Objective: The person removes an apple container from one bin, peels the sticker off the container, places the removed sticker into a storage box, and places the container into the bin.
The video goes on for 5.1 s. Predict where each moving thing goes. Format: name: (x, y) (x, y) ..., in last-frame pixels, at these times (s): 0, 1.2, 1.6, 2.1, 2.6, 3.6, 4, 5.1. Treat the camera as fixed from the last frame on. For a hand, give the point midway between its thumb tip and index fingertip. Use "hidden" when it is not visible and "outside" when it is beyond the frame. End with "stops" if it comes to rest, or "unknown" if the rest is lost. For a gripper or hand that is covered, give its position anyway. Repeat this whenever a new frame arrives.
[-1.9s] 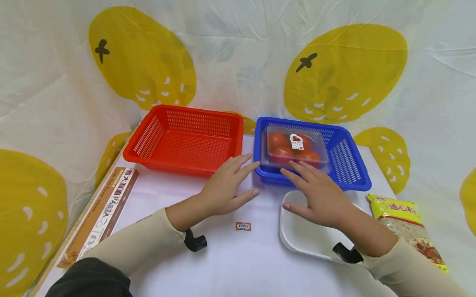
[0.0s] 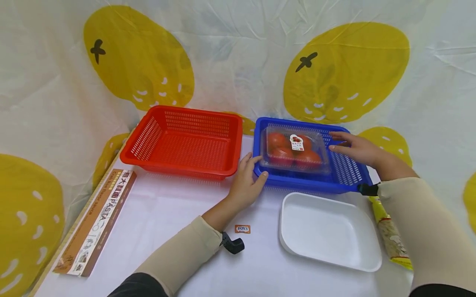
clear plastic container of red fruit: (295, 151) (295, 151) (296, 151) (296, 152) (298, 151) (313, 145) (316, 146) (249, 174)
white fruit label sticker: (297, 143) (297, 143) (298, 144) (298, 143) (299, 142) (315, 135) (318, 135) (252, 163)
left hand: (269, 164) (268, 165) (268, 165) (268, 166) (269, 166) (270, 163) (275, 152) (214, 147)
right hand: (336, 141) (322, 141) (321, 140) (320, 139) (324, 135) (344, 128) (350, 127) (288, 152)

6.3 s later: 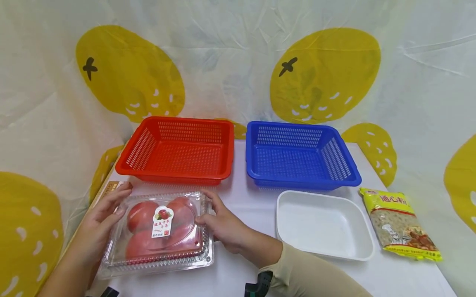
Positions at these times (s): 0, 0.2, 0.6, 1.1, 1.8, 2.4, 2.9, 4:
white fruit label sticker: (162, 222) (162, 225) (162, 228) (163, 228) (162, 229) (162, 230) (162, 229) (248, 219)
left hand: (131, 199) (132, 204) (137, 209) (140, 210) (142, 211) stops
right hand: (202, 205) (200, 210) (200, 214) (203, 212) (165, 217) (159, 219) (162, 219) (252, 207)

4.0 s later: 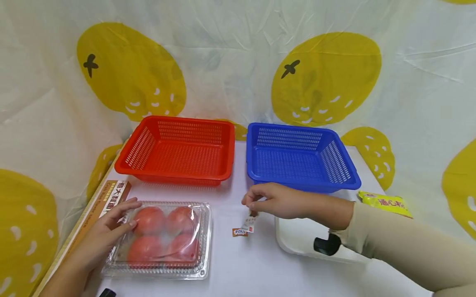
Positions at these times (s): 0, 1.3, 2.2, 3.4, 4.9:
white fruit label sticker: (249, 221) (304, 232) (303, 225) stops
left hand: (143, 214) (142, 213) (143, 213) (117, 183) (126, 159)
right hand: (253, 209) (306, 223) (306, 223) (279, 204) (206, 205)

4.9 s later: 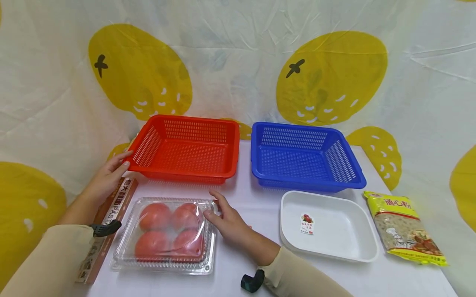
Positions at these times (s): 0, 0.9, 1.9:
clear plastic container of red fruit: (168, 233) (166, 236) (191, 204)
right hand: (211, 202) (202, 209) (230, 175)

